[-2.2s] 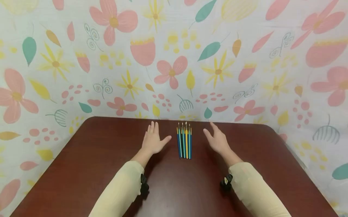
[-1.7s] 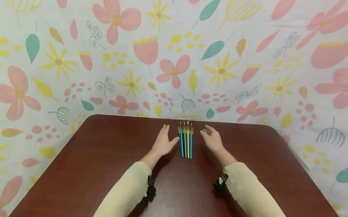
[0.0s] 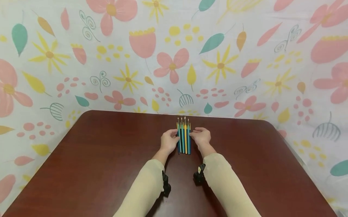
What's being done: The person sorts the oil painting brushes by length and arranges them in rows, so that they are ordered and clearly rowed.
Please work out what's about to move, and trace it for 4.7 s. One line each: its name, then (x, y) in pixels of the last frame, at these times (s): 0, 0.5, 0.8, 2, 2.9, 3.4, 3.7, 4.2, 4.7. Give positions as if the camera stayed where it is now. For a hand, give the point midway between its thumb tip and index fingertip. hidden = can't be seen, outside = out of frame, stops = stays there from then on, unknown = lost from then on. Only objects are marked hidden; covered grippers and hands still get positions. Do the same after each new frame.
short dark blue paintbrush: (190, 138) (191, 138) (191, 139) (193, 139) (196, 138) (200, 138) (203, 138) (208, 137) (213, 136)
right hand: (198, 131) (198, 131) (197, 130) (199, 130) (202, 130) (205, 130) (207, 130) (211, 130) (217, 127)

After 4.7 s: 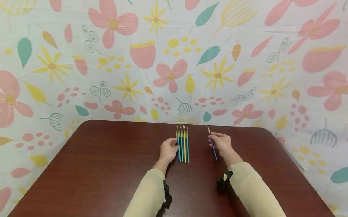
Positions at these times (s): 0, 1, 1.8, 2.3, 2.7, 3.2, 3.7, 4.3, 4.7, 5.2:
short dark blue paintbrush: (212, 143) (216, 138) stops
right hand: (216, 134) (221, 131) (223, 132) (222, 131) (222, 131) (223, 132) (226, 132) (221, 131) (216, 133) (205, 135)

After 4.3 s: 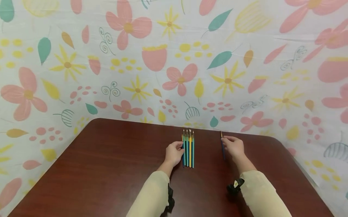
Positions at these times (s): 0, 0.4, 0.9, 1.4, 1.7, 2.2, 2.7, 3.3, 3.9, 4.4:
right hand: (229, 137) (223, 138) (212, 140) (206, 141) (202, 141) (200, 142) (200, 143) (202, 142) (205, 143) (206, 143)

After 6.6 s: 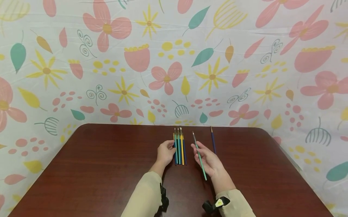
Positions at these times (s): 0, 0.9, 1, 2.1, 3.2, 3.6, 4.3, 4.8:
long mint green paintbrush: (199, 156) (215, 157) (215, 158) (221, 163) (221, 175) (222, 179) (223, 181) (224, 181)
right hand: (204, 145) (218, 146) (219, 147) (223, 149) (224, 163) (224, 167) stops

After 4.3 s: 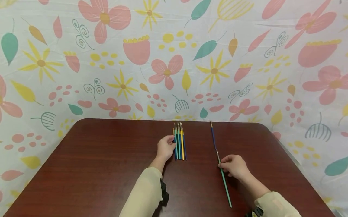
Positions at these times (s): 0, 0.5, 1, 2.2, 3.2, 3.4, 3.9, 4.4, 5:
right hand: (226, 165) (226, 162) (226, 162) (227, 158) (213, 148) (211, 148) (206, 145) (202, 144) (201, 144)

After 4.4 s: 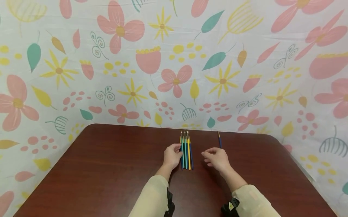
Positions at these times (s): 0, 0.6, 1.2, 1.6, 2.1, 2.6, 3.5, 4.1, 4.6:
right hand: (209, 153) (208, 153) (206, 151) (202, 148) (200, 146) stops

